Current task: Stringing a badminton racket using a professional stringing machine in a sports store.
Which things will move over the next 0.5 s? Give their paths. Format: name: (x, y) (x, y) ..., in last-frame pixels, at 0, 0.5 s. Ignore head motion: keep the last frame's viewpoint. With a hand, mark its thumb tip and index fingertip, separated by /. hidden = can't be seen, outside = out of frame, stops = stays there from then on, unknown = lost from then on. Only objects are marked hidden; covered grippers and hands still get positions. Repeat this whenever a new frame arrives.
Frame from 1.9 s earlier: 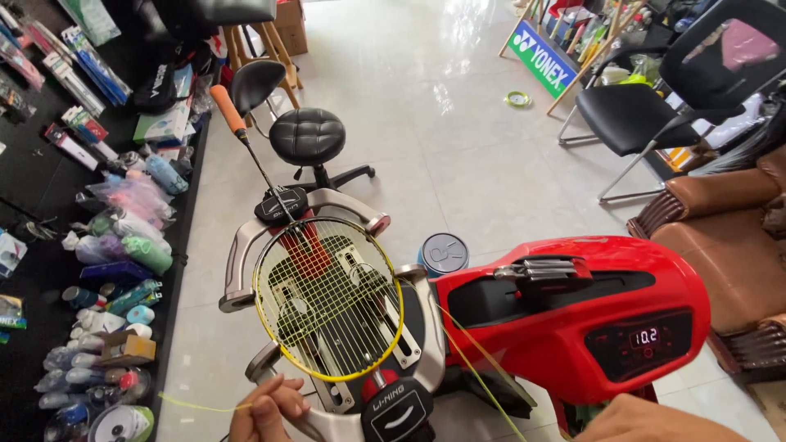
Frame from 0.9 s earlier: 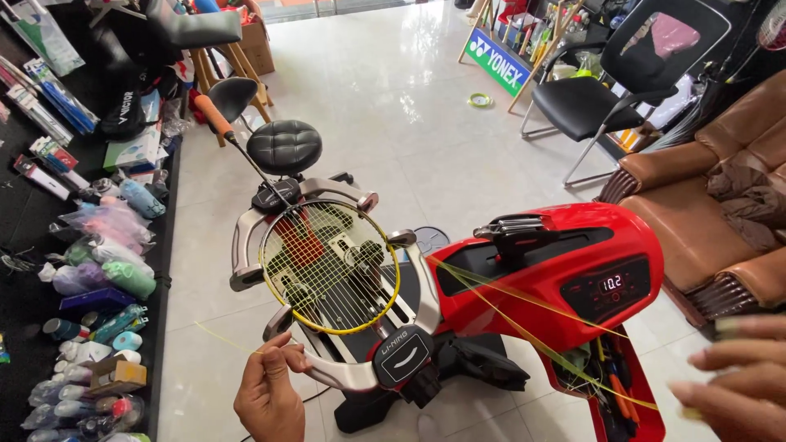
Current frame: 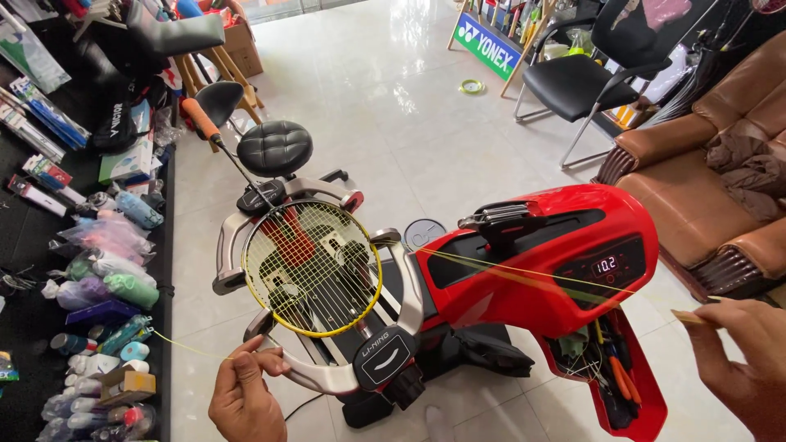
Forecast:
thin yellow racket string: (534, 274) (163, 345)
left hand: (241, 350)/(267, 353) (210, 353)/(223, 336)
right hand: (683, 315)/(702, 309) (441, 339)/(438, 306)

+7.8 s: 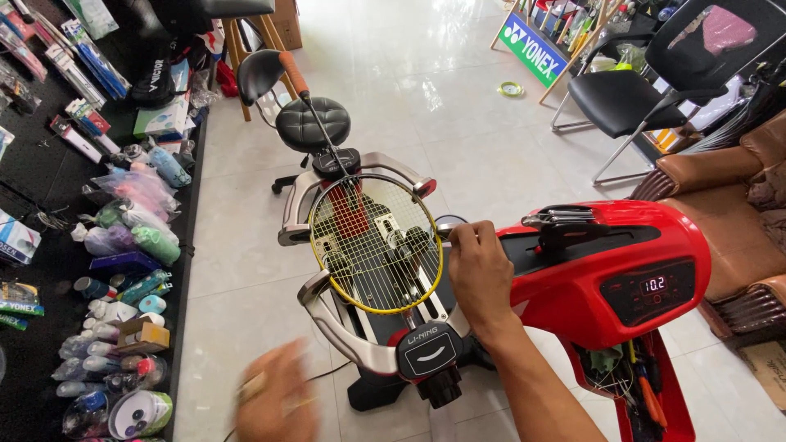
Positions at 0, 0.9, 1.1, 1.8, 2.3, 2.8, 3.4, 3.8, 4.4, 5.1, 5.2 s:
thin yellow racket string: (443, 241) (431, 264) (431, 266) (432, 277) (382, 267) (366, 269) (306, 346) (314, 355) (339, 366) (343, 346) (346, 331)
left hand: (326, 414)/(326, 392) (414, 273)/(414, 262) (420, 272)/(421, 260) (426, 278)/(429, 276) (315, 300)/(300, 275) (306, 309)/(300, 292) (278, 382)/(278, 382) (304, 391)/(304, 392) (331, 400)/(331, 400) (333, 361)/(344, 353) (331, 359)/(339, 345)
right hand: (453, 241)/(453, 237) (456, 249)/(451, 236) (455, 249)/(451, 236) (450, 255)/(448, 239) (439, 296)/(431, 273) (392, 305)/(406, 267) (383, 310)/(404, 261) (370, 304)/(391, 265) (377, 301)/(379, 256) (410, 374)/(400, 359) (422, 341)/(403, 327)

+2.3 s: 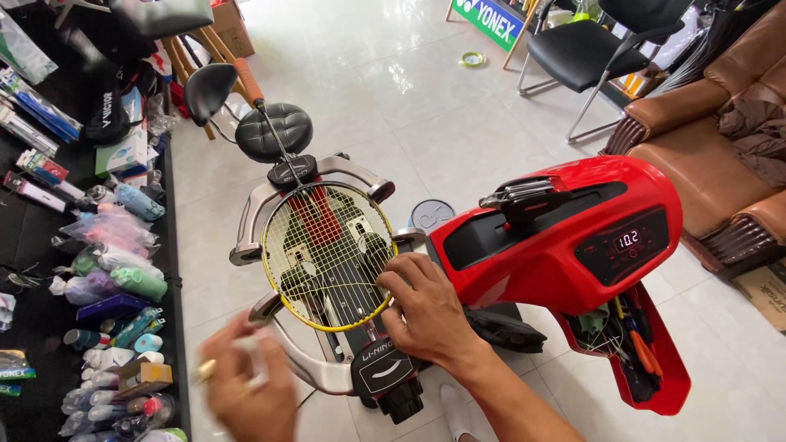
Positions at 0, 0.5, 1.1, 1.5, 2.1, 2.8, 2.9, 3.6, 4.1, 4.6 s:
yellow badminton racket with orange grip: (325, 243) (322, 245) (324, 249) (303, 249) (303, 251) (308, 256) (306, 257) (316, 261) (307, 251) (306, 244)
thin yellow racket string: (332, 286) (322, 288) (284, 372) (294, 378) (324, 384) (307, 372) (312, 355) (353, 381) (343, 313) (342, 309)
silver racket mounting turntable: (334, 274) (332, 275) (337, 278) (323, 275) (325, 274) (330, 274) (329, 276) (338, 278) (327, 262) (327, 255)
left hand: (266, 333)/(245, 310) (270, 338)/(263, 320) (259, 414)/(260, 413) (288, 418)/(290, 418) (319, 420)/(321, 420) (298, 391)/(310, 379) (290, 392)/(300, 374) (270, 396)/(275, 387) (353, 338)/(344, 334) (350, 326)/(339, 321)
right hand: (396, 305)/(383, 283) (345, 324)/(354, 282) (338, 331)/(353, 275) (325, 326)/(343, 281) (332, 321)/(330, 273) (390, 383)/(379, 369) (395, 348)/(376, 336) (384, 311)/(355, 308) (382, 305)/(351, 308) (380, 303)/(347, 307)

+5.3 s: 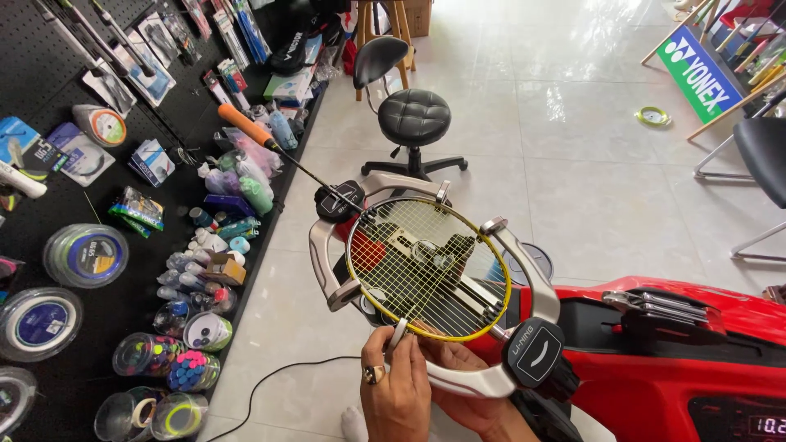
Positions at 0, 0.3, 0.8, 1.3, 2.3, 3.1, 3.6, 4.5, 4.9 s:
yellow badminton racket with orange grip: (416, 262) (421, 259) (427, 258) (434, 258) (432, 255) (433, 249) stops
thin yellow racket string: (410, 325) (411, 323) (411, 323) (413, 319) (422, 324) (427, 314) (427, 314) (432, 310) (436, 305)
silver racket mounting turntable: (431, 281) (436, 279) (442, 279) (447, 279) (445, 274) (445, 267) stops
left hand: (413, 344)/(405, 335) (413, 341)/(406, 332) (416, 345)/(408, 330) (412, 351)/(419, 319) (430, 355)/(428, 324) (431, 357)/(437, 316) (429, 353)/(435, 316) (434, 358)/(441, 312) (439, 361)/(449, 308)
right hand: (445, 346)/(414, 331) (442, 342)/(412, 326) (439, 354)/(417, 326) (455, 355)/(420, 324) (454, 358)/(425, 331) (437, 356)/(429, 321) (429, 359)/(430, 322) (438, 355)/(442, 320) (455, 356)/(443, 320)

